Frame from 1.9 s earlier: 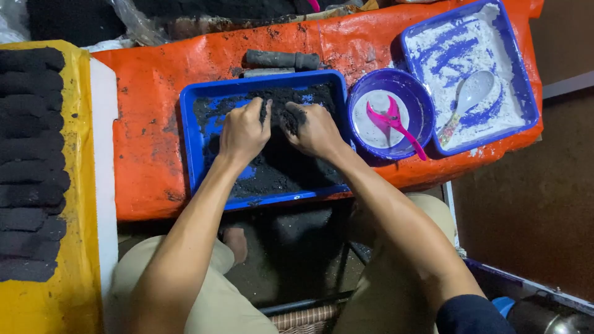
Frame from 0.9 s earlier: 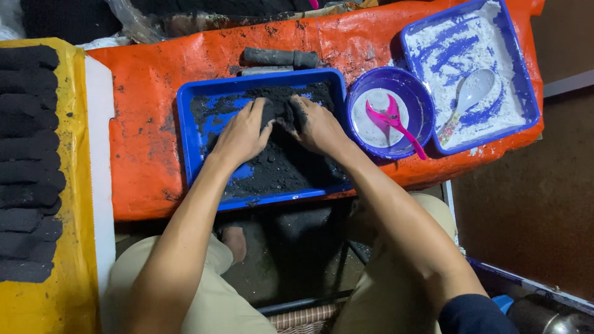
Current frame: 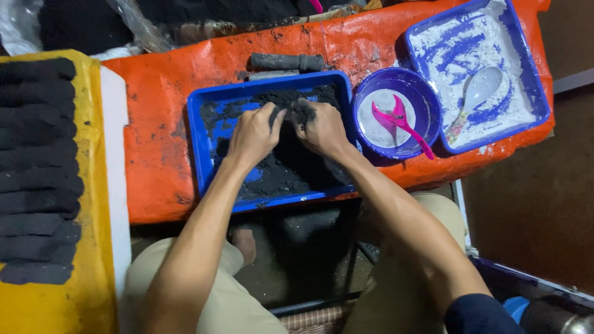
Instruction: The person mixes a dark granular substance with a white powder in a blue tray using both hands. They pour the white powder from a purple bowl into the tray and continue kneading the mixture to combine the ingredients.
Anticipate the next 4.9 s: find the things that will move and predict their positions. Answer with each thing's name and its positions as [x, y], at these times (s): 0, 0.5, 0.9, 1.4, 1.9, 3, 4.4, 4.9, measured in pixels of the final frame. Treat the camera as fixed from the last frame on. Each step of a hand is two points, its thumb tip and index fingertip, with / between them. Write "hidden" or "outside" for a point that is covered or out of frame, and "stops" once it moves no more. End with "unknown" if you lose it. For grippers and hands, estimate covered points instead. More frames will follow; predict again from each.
left hand: [282, 115]/[276, 122] [284, 128]/[281, 104] [282, 123]/[273, 137] [278, 126]/[271, 106] [270, 136]/[272, 126] [274, 132]/[257, 107] [273, 112]/[274, 113] [273, 125]/[270, 105]
right hand: [298, 115]/[302, 123] [288, 105]/[291, 94] [286, 114]/[295, 122] [289, 111]/[297, 108] [295, 130]/[292, 118] [293, 135]/[285, 112] [289, 150]/[286, 122] [266, 135]/[276, 100]

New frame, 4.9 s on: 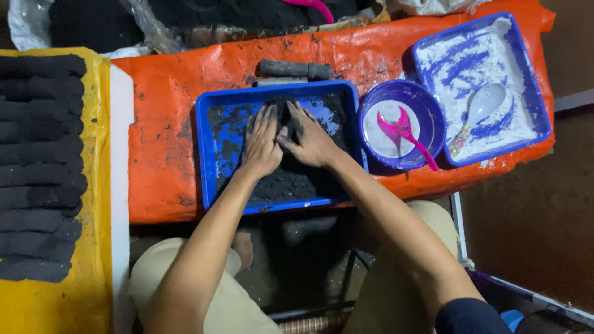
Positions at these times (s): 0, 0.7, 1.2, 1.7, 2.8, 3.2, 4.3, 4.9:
left hand: [282, 128]/[280, 109] [266, 128]/[253, 116] [273, 151]/[246, 127] [298, 156]/[292, 140] [271, 177]/[260, 148] [281, 190]/[258, 144] [269, 145]/[268, 143] [283, 158]/[254, 135]
right hand: [275, 137]/[286, 104] [297, 126]/[313, 100] [303, 196]/[294, 132] [295, 160]/[292, 135] [303, 184]/[313, 131] [281, 182]/[277, 136] [327, 164]/[326, 150] [316, 172]/[336, 134]

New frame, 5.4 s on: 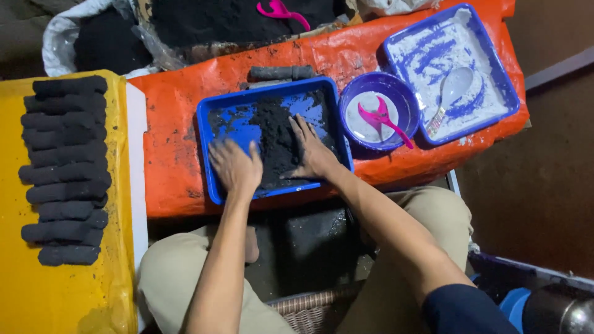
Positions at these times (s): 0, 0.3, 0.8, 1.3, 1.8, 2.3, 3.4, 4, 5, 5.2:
purple bowl: [379, 111] [379, 111] [379, 111] [379, 111] [379, 111] [379, 111] [379, 111] [379, 111] [377, 108] [374, 95]
pink plastic scoop: [383, 120] [383, 120] [383, 120] [383, 120] [383, 120] [383, 120] [383, 120] [383, 120] [379, 112] [380, 89]
dark granular mixture: [277, 143] [280, 141] [275, 130] [274, 134] [280, 139] [288, 136] [294, 142] [302, 142] [277, 154] [277, 154]
left hand: [254, 144]/[226, 140] [274, 146]/[248, 151] [273, 141]/[270, 135] [269, 133]/[271, 134] [285, 142]/[268, 118] [289, 126]/[283, 131] [284, 132]/[279, 126] [285, 120]/[278, 115] [350, 103]/[344, 106] [347, 99]/[344, 101]
right hand: [286, 178]/[290, 118] [286, 184]/[285, 121] [275, 164]/[269, 125] [278, 144]/[275, 137] [296, 158]/[294, 124] [293, 153]/[295, 142] [357, 106]/[353, 95] [327, 129]/[328, 128] [387, 120]/[399, 123] [391, 101]/[402, 106]

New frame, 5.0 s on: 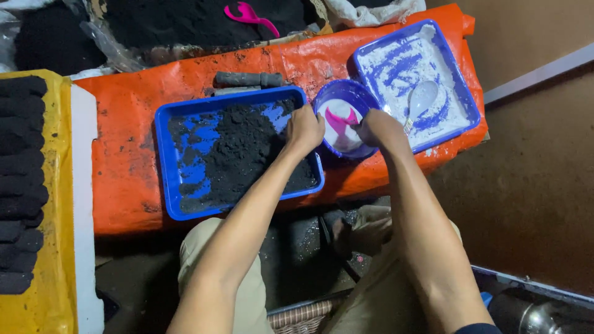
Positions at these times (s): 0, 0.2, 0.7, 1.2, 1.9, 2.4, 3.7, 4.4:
purple bowl: [345, 118] [342, 105] [289, 98] [208, 114] [198, 120] [180, 107] [183, 90] [187, 87]
pink plastic scoop: [347, 122] [347, 99] [314, 83] [235, 138] [230, 121] [260, 95] [256, 137] [252, 138]
left hand: [317, 112]/[312, 115] [314, 108]/[311, 110] [252, 105]/[251, 109] [167, 120]/[166, 128] [157, 124]/[157, 133] [133, 111]/[130, 124] [132, 99]/[131, 116] [137, 93]/[138, 113]
right hand: [354, 131]/[365, 134] [357, 112]/[368, 117] [328, 105]/[327, 93] [258, 142]/[251, 141] [253, 133]/[244, 132] [275, 126]/[279, 120] [267, 145]/[283, 154] [262, 146]/[274, 156]

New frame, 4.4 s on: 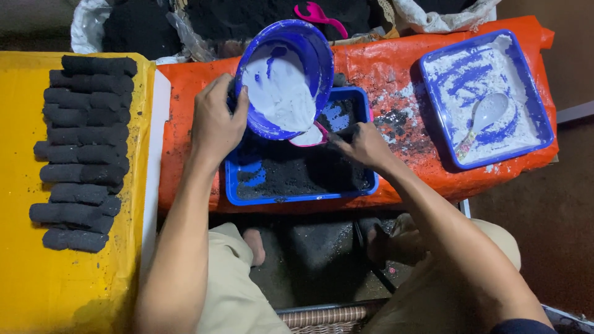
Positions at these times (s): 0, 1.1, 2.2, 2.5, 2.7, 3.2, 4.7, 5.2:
purple bowl: [284, 80] [286, 67] [280, 57] [320, 72] [363, 88] [404, 115] [407, 129] [407, 129]
pink plastic scoop: [316, 135] [323, 144] [336, 119] [365, 93] [396, 95] [415, 122] [415, 143] [415, 143]
dark granular mixture: [299, 162] [299, 162] [299, 162] [299, 162] [299, 162] [299, 162] [292, 145] [288, 144]
left hand: [244, 82]/[240, 101] [251, 80]/[251, 94] [248, 78]/[251, 77] [290, 89]/[287, 90] [334, 103]/[332, 103] [378, 128]/[375, 135] [228, 128]/[222, 128] [226, 130]/[219, 119]
right hand: [332, 143]/[341, 154] [339, 148]/[347, 155] [355, 127]/[358, 120] [384, 107]/[388, 117] [415, 107]/[417, 106] [438, 132]/[443, 130] [282, 161]/[290, 118] [243, 173]/[238, 158]

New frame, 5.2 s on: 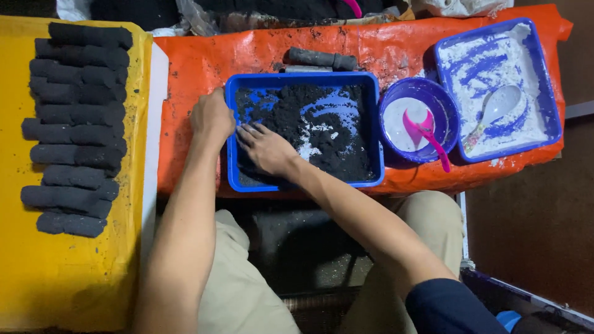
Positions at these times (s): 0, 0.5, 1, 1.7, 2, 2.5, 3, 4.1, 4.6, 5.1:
dark granular mixture: [297, 132] [293, 136] [296, 134] [302, 130] [297, 133] [299, 134] [308, 132] [316, 129] [319, 132] [323, 136]
left hand: [229, 113]/[222, 101] [225, 115]/[219, 101] [223, 115]/[218, 99] [228, 116]/[220, 99] [223, 118]/[218, 99] [308, 164]/[292, 109] [309, 166]/[305, 130] [322, 127]/[315, 109] [315, 113]/[312, 117] [304, 91]/[309, 126]
right hand: [247, 160]/[241, 144] [288, 144]/[287, 138] [298, 154]/[297, 153] [269, 160]/[262, 159] [301, 147]/[296, 137] [311, 138]/[304, 121] [314, 164]/[311, 131] [323, 128]/[323, 124] [334, 124]/[331, 116] [324, 119]/[319, 109]

